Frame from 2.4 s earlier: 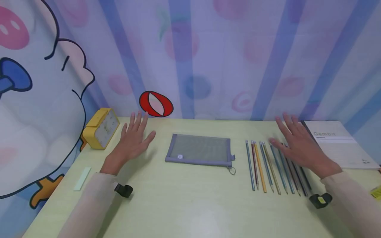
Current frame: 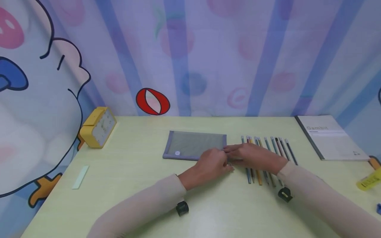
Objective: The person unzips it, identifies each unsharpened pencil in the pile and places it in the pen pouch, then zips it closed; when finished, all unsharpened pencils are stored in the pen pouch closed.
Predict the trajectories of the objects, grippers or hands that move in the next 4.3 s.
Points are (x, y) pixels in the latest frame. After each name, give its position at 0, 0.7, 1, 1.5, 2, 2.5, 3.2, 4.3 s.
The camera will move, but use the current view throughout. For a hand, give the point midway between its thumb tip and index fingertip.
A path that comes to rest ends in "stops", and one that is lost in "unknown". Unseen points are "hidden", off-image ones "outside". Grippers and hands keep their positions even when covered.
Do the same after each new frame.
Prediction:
purple mesh zipper pen pouch: (195, 145) (195, 145) (194, 144) (193, 141) (195, 141) (198, 141) stops
left hand: (224, 166) (218, 160) (218, 156) (213, 147) (206, 149) (190, 147) (161, 141) (178, 145)
right hand: (224, 157) (222, 159) (222, 156) (222, 149) (225, 149) (225, 150) (229, 148) (228, 147)

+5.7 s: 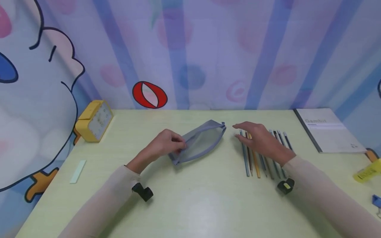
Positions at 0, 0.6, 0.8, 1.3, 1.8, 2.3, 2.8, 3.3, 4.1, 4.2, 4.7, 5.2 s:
dark blue unsharpened pencil: (288, 152) (288, 152) (288, 152) (288, 152) (288, 152) (288, 152) (288, 152) (287, 153) (274, 148) (267, 149) (237, 156) (212, 154)
left hand: (186, 145) (194, 148) stops
right hand: (230, 131) (260, 130) (265, 131) (275, 136) (277, 140) (282, 142) (280, 141) (278, 143) (263, 141) (259, 140) (229, 144) (211, 144)

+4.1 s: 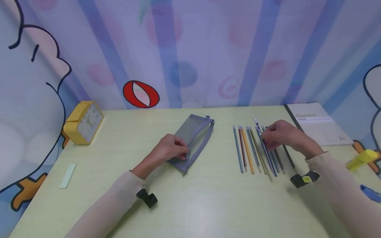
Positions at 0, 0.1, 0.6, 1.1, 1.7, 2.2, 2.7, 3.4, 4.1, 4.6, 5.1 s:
dark blue unsharpened pencil: (265, 145) (259, 146) (230, 154) (206, 152) (191, 145) (185, 140) hidden hidden hidden hidden hidden
right hand: (256, 137) (252, 137) (223, 141) (205, 142) (194, 135) (191, 132) (193, 135) (237, 126) (265, 138) (266, 139) (263, 138)

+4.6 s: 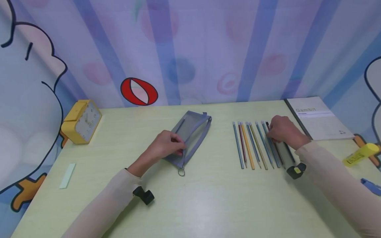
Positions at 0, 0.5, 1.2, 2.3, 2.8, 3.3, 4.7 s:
light blue unsharpened pencil: (270, 144) (270, 144) (264, 138) (202, 154) (192, 143) (185, 137) hidden
right hand: (266, 135) (263, 134) (255, 132) (201, 142) (195, 134) (191, 133) (210, 135)

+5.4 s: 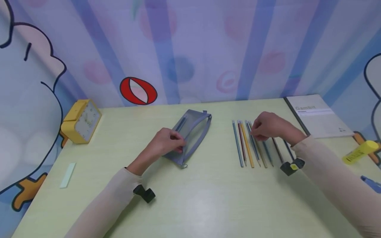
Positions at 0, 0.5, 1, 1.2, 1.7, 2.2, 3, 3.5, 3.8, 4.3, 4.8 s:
golden unsharpened pencil: (258, 145) (258, 145) (257, 144) (258, 143) (260, 136) (239, 130) (200, 147) (188, 138) (185, 135) hidden hidden
right hand: (247, 134) (254, 134) (252, 131) (252, 130) (250, 129) (235, 121) (198, 137) (191, 133) (189, 131) (193, 133) (213, 135)

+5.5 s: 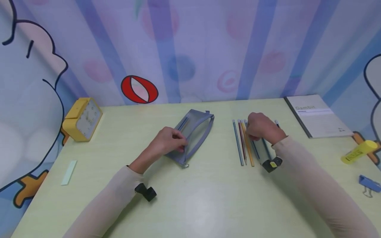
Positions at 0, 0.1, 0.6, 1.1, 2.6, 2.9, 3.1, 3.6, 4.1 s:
yellow unsharpened pencil: (247, 143) (247, 143) (247, 143) (248, 142) (201, 147) (193, 141) (192, 137) (185, 132) (184, 132)
right hand: (248, 133) (248, 133) (244, 132) (243, 131) (200, 136) (196, 130) (193, 130) (190, 130) (194, 132)

